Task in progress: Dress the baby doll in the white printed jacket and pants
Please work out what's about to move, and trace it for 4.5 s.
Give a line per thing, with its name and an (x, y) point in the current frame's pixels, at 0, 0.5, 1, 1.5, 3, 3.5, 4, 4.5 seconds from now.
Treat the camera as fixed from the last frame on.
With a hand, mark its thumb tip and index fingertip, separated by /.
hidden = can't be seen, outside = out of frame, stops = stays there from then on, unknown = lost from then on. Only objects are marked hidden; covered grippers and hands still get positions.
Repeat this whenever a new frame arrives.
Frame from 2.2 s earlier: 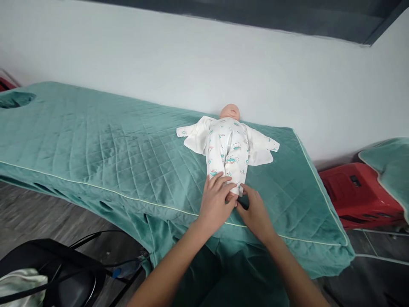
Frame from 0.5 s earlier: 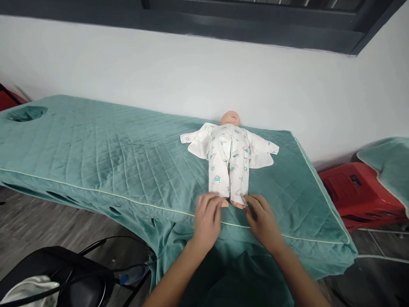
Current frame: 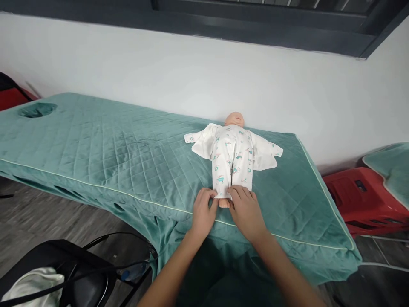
left hand: (216, 197)/(218, 198) (212, 202)/(213, 203) (208, 201)/(212, 200) (219, 168)/(222, 163) (199, 155)/(198, 150) (199, 150)/(196, 151) (201, 143)/(201, 146) (233, 149)/(234, 155)
right hand: (231, 200)/(226, 193) (231, 202)/(226, 201) (240, 204)/(233, 201) (246, 170)/(244, 166) (265, 166)/(263, 164) (270, 159)/(272, 162) (242, 165)/(242, 166) (248, 164)/(247, 164)

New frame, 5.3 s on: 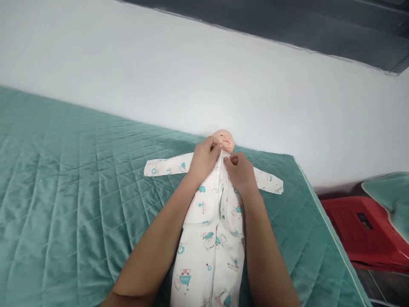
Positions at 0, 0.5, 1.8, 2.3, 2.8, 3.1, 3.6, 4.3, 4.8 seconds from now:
left hand: (220, 147)/(221, 152) (221, 152)/(222, 156) (218, 155)/(221, 154) (219, 158)/(223, 154) (217, 159)/(223, 160) (217, 158)/(225, 161) (218, 156)/(224, 155) (216, 158)/(225, 155) (216, 176)/(220, 174)
right hand: (226, 158)/(229, 161) (228, 155)/(226, 157) (222, 161)/(221, 156) (225, 163)/(221, 156) (229, 162)/(223, 161) (230, 162)/(222, 162) (231, 161)/(222, 161) (225, 171)/(225, 173) (228, 182)/(229, 187)

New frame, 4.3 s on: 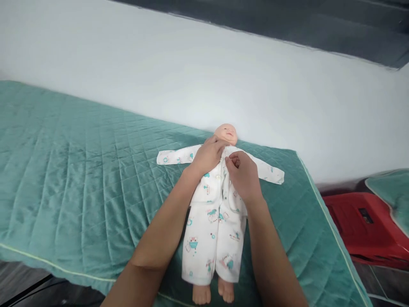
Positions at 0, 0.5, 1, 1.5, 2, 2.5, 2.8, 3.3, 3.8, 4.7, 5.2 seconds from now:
left hand: (221, 148)/(230, 146) (222, 162)/(224, 161) (227, 158)/(227, 162) (227, 162)/(226, 165) (226, 163)/(225, 163) (226, 164)/(226, 161) (227, 164)/(224, 162) (226, 164)/(227, 161) (226, 165)/(227, 158) (223, 164)/(226, 164) (224, 166)/(228, 162)
right hand: (230, 158)/(229, 160) (232, 168)/(233, 173) (235, 162)/(234, 164) (230, 165)/(229, 163) (225, 168)/(224, 162) (225, 170)/(225, 162) (223, 170)/(226, 162) (224, 168)/(229, 166) stops

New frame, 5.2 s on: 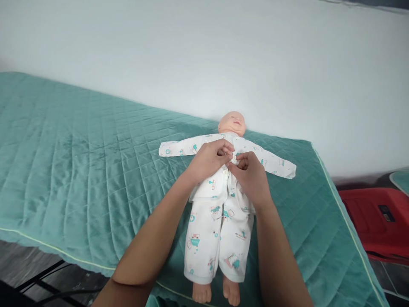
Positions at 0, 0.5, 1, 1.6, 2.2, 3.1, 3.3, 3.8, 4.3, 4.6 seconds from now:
left hand: (230, 158)/(234, 155) (230, 157)/(234, 159) (228, 158)/(233, 161) (229, 158)/(233, 161) (230, 161)/(232, 160) (222, 159)/(230, 157) (225, 166)/(227, 169) (225, 177)/(227, 180) (232, 177)/(229, 178) (231, 176)/(230, 177)
right hand: (230, 164)/(237, 162) (230, 163)/(236, 161) (232, 162)/(234, 161) (236, 159)/(237, 161) (236, 159)/(240, 155) (240, 160)/(243, 155) (235, 170)/(242, 175) (238, 180)/(244, 187) (232, 172)/(238, 184) (232, 170)/(236, 182)

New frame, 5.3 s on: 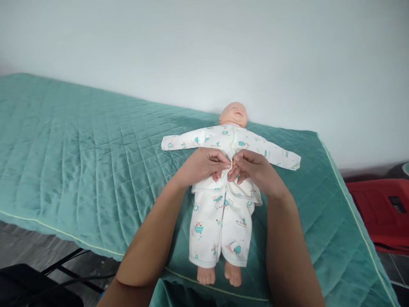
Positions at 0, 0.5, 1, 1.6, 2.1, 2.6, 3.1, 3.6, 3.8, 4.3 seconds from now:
white printed baby jacket: (230, 158) (229, 158) (229, 158) (226, 159) (230, 159) (231, 161) (231, 163) (229, 178) stops
left hand: (232, 166)/(228, 170) (225, 170)/(228, 171) (225, 171)/(224, 167) (205, 138)/(207, 131) (184, 145)/(178, 136) (165, 149)/(168, 136) (159, 153)/(161, 141) (199, 283)/(208, 268) (219, 288)/(231, 272) (223, 262)/(226, 255)
right hand: (233, 156)/(234, 167) (232, 156)/(234, 166) (232, 153)/(236, 166) (242, 146)/(242, 138) (269, 158)/(275, 147) (284, 169)/(293, 159) (289, 173)/(301, 164) (254, 279)/(264, 250) (245, 275)/(249, 252) (242, 266)/(241, 253)

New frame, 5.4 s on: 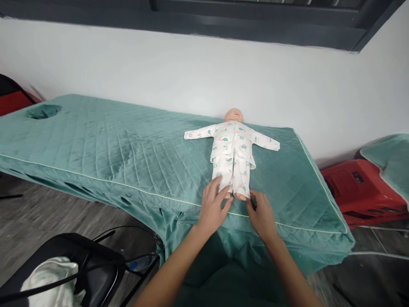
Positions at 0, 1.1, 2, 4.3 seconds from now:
white printed baby pants: (231, 176) (233, 175) (232, 174) (236, 207)
crumpled pale cloth: (51, 282) (51, 282) (51, 282) outside
right hand: (248, 199)/(247, 193) (245, 199)/(249, 186) (232, 194)/(228, 193) unknown

